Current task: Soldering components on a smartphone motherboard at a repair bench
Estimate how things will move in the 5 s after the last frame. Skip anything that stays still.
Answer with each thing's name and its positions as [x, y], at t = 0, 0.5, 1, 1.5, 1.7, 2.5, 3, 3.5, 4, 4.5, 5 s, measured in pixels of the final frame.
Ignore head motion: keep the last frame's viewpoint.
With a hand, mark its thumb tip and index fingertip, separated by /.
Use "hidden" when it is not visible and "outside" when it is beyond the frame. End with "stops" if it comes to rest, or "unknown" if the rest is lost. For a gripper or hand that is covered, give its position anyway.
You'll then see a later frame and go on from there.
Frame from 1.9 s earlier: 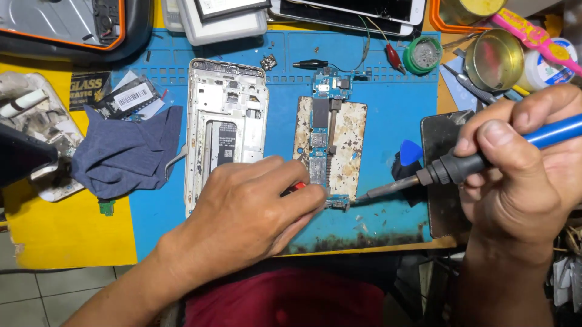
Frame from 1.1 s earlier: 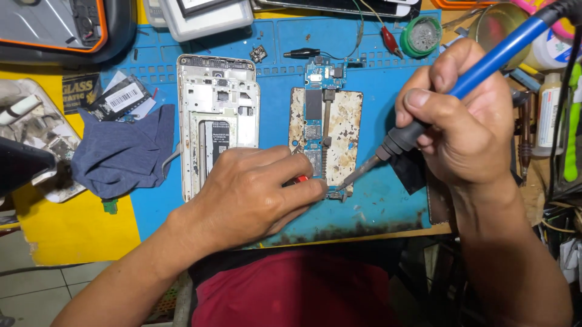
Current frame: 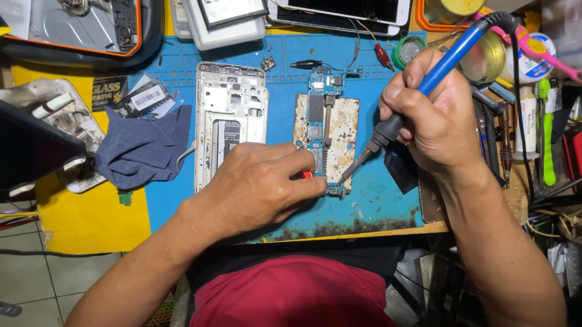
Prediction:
blue-handled soldering iron: [409, 109] [402, 105] [427, 109] outside outside outside outside outside outside outside outside
red solder wire spool: [305, 175] [305, 178] [287, 173] hidden hidden hidden hidden hidden [285, 134] hidden hidden
left hand: [314, 184]/[310, 187] [311, 184]/[310, 187] [304, 173]/[307, 154] [304, 132]/[311, 133] [309, 138]/[334, 139] [317, 130]/[336, 127] [333, 129]/[363, 129] [317, 141]/[360, 120] [310, 141]/[276, 140] [303, 129]/[314, 125] [314, 128]/[319, 132]
right hand: [390, 89]/[411, 83] [384, 93]/[403, 85] [410, 86]/[436, 82] outside outside outside outside outside outside outside outside

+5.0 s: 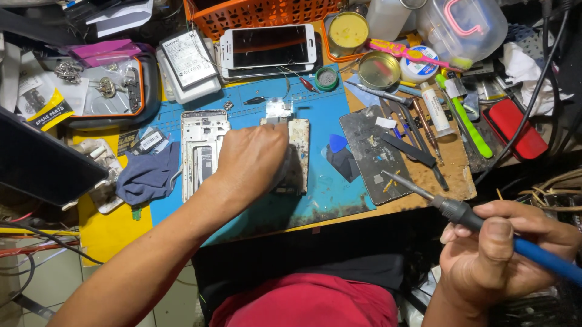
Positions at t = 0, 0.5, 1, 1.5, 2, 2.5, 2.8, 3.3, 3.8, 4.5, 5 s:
blue-handled soldering iron: [496, 234] [499, 231] [500, 228] [498, 229] [504, 228] [485, 204] [370, 156] [338, 149] [352, 162] [362, 175] [337, 172]
red solder wire spool: hidden hidden hidden hidden hidden hidden [240, 244] [238, 223] [238, 179] [251, 155] [260, 153]
phone motherboard in metal holder: [289, 156] [310, 166] [308, 167] [312, 167] [303, 187] [291, 182] [282, 181] [288, 176] [295, 167] stops
left hand: [267, 143]/[272, 146] [299, 176]/[298, 181] [311, 191]/[287, 132] [290, 169]/[295, 130] [284, 194]/[319, 148] [268, 205]/[300, 170] [258, 232]/[244, 195] [252, 213]/[252, 187] [251, 166]/[255, 147] [261, 150]/[256, 152] [265, 146]/[258, 145]
right hand: [499, 217]/[522, 228] [510, 215]/[527, 229] [511, 216]/[526, 228] [509, 215]/[520, 227] [511, 216]/[514, 224] [486, 195]/[498, 201] [354, 162]/[335, 157] [336, 160]/[317, 161] [355, 181]/[324, 171] [343, 172]/[346, 170] [327, 171]/[344, 167]

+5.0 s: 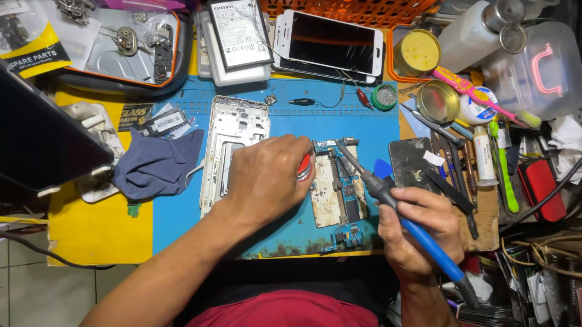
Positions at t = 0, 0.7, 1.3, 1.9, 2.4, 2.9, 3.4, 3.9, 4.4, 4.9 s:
blue-handled soldering iron: [398, 212] [387, 213] [384, 212] [379, 215] stops
red solder wire spool: [303, 167] [306, 169] [307, 171] [304, 168] [300, 167] [308, 168] [307, 167] [303, 164] [283, 150] [281, 149]
left hand: [310, 160]/[302, 157] [311, 166]/[304, 155] [312, 168]/[304, 157] [310, 166]/[304, 154] [307, 164]/[300, 153] [314, 166]/[306, 155] [313, 166]/[305, 154] [310, 161]/[303, 151] [296, 141]/[286, 143] [292, 141]/[284, 142]
right hand: [384, 207]/[408, 209] [376, 210]/[398, 212] [374, 207]/[391, 213] [365, 209]/[390, 214] [363, 212]/[388, 216] [370, 210]/[388, 216] [366, 209]/[390, 214] [367, 209]/[390, 214] stops

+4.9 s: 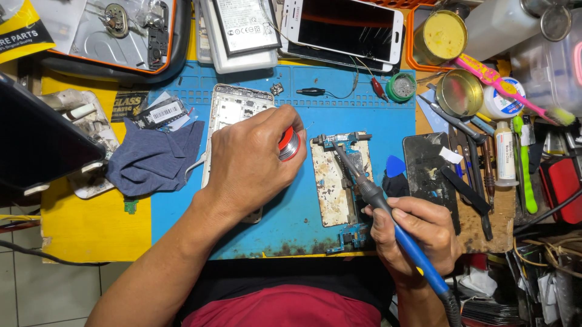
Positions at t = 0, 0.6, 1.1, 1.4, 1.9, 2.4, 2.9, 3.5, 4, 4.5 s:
blue-handled soldering iron: [391, 219] [390, 218] [390, 219] [390, 219] [389, 219] [392, 220] [392, 222] [395, 221] [396, 220] [406, 218]
left hand: [300, 136]/[290, 137] [299, 137]/[290, 136] [300, 138]/[290, 136] [300, 138]/[290, 137] [300, 138]/[290, 136] [300, 140]/[289, 137] [295, 141]/[286, 139] [296, 146]/[289, 139] [295, 143]/[286, 141] [290, 155]/[288, 140]
right hand: [375, 213]/[399, 218] [374, 215]/[399, 220] [374, 214]/[397, 220] [374, 214]/[396, 219] [375, 214]/[397, 219] [377, 213]/[399, 220] [376, 213]/[400, 219] [377, 212]/[400, 218] [378, 211]/[401, 217] [389, 206]/[411, 213]

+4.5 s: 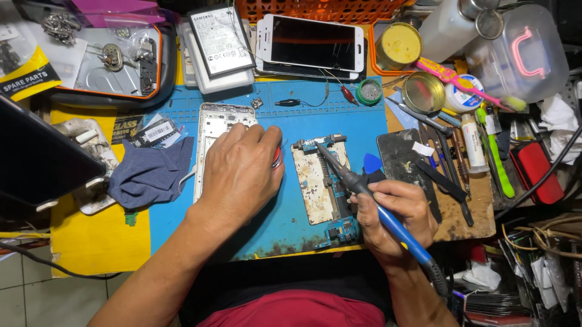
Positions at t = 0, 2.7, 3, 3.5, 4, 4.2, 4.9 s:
blue-handled soldering iron: [376, 206] outside outside outside hidden hidden hidden
orange-handled soldering iron: hidden outside outside outside [577, 325] [444, 247] [373, 197]
red solder wire spool: [276, 158] hidden hidden hidden [281, 177] [290, 161] [286, 155]
left hand: [272, 161]/[269, 147] [243, 112]/[264, 96] unknown
right hand: [361, 197]/[380, 201] outside outside outside outside [443, 254]/[466, 252] [364, 189]/[377, 191]

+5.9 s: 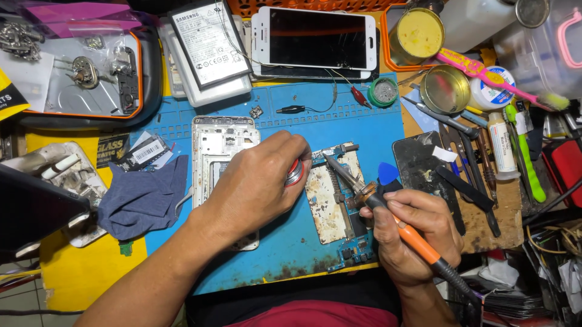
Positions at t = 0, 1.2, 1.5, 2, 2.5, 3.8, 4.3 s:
orange-handled soldering iron: [390, 217] [383, 221] [382, 220] [384, 220] [386, 219] [376, 226] [375, 231]
red solder wire spool: [294, 173] [282, 168] [282, 168] [282, 169] [283, 169] [289, 173] [290, 175]
left hand: [305, 164]/[302, 163] [295, 160]/[293, 153] [294, 160]/[292, 155] [293, 160]/[292, 155] [293, 161]/[291, 158] [300, 165]/[295, 159] [298, 167]/[292, 162]
right hand: [382, 207]/[395, 209] [376, 212]/[391, 214] [375, 211]/[391, 213] [379, 209]/[394, 212] [377, 208]/[393, 210] [364, 213]/[378, 222] [365, 216]/[378, 226]

